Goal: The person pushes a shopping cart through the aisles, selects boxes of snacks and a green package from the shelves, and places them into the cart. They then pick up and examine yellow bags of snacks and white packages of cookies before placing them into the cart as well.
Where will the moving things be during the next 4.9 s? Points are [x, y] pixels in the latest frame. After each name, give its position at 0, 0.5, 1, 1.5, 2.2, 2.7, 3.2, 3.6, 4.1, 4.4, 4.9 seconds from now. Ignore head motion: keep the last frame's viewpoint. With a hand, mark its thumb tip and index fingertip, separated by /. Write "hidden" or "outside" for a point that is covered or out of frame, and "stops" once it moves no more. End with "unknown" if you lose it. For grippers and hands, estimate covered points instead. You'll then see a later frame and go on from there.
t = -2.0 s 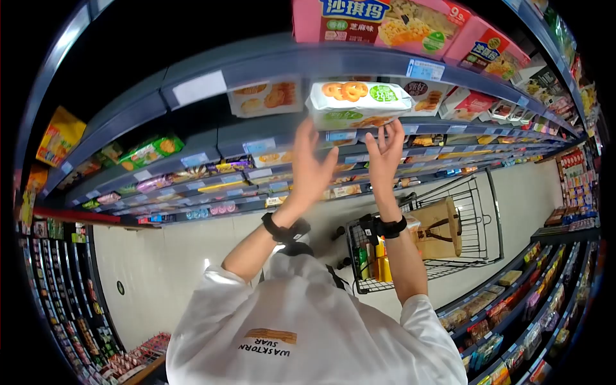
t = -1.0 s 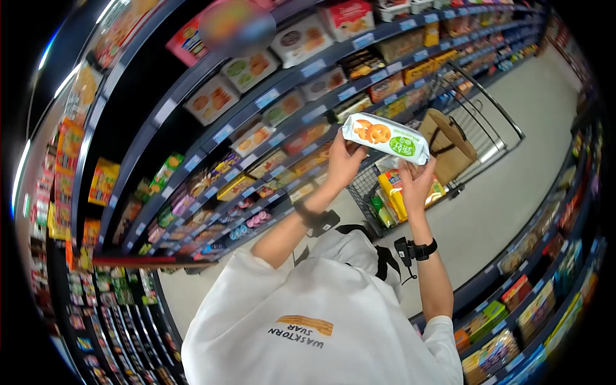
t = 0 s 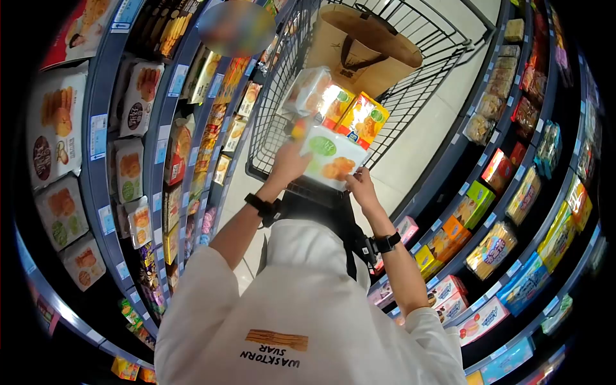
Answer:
white cookie package with green label: [333, 157] [365, 114] [366, 98] stops
white cookie package with orange label: [84, 262] [84, 262] [84, 262] [84, 262] [84, 262] [84, 262] [92, 265] [99, 269] [113, 298] [150, 306] [233, 288]
left hand: [312, 154]/[304, 142] [349, 109]/[340, 92] [353, 112]/[347, 95] [323, 153]/[322, 150] [248, 279]/[249, 277] [154, 301]/[150, 297] [103, 293]/[97, 292] [99, 287]/[96, 282] [129, 315]/[123, 317] [165, 324]/[153, 323] [226, 310]/[201, 303]
right hand: [344, 174]/[351, 171] [370, 129]/[375, 125] [363, 122]/[371, 115] [371, 157]/[376, 148] [279, 231]/[273, 226] [136, 280]/[128, 272] [94, 275]/[78, 265] [96, 280]/[79, 268] [133, 308]/[114, 301] [175, 317]/[161, 313] [262, 300]/[270, 291]

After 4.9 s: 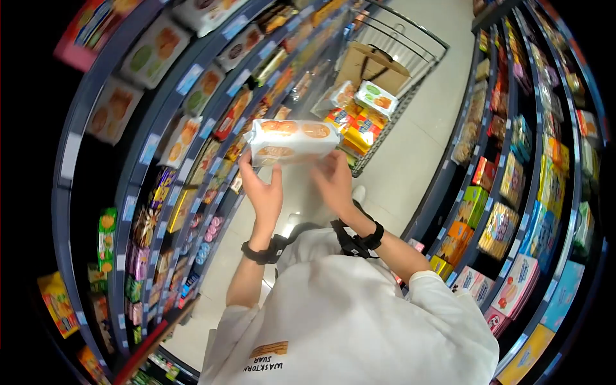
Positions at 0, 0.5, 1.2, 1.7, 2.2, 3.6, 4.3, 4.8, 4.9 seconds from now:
white cookie package with orange label: [294, 141] [364, 137] [358, 105] [338, 93] [332, 90] [328, 85] stops
left hand: [277, 165]/[253, 150] [362, 132]/[346, 119] [369, 81]/[357, 75] [355, 74]/[349, 70] [342, 81]/[339, 73] [307, 186]/[300, 177] [244, 238]/[240, 229] [134, 166]/[130, 160] [122, 158]/[115, 155]
right hand: [314, 170]/[325, 155] [387, 154]/[389, 152] [355, 121]/[355, 121] [325, 100]/[328, 96] [320, 99]/[320, 97] [325, 164]/[316, 160] [233, 201]/[229, 198] [141, 121]/[137, 113] [135, 116]/[132, 103]

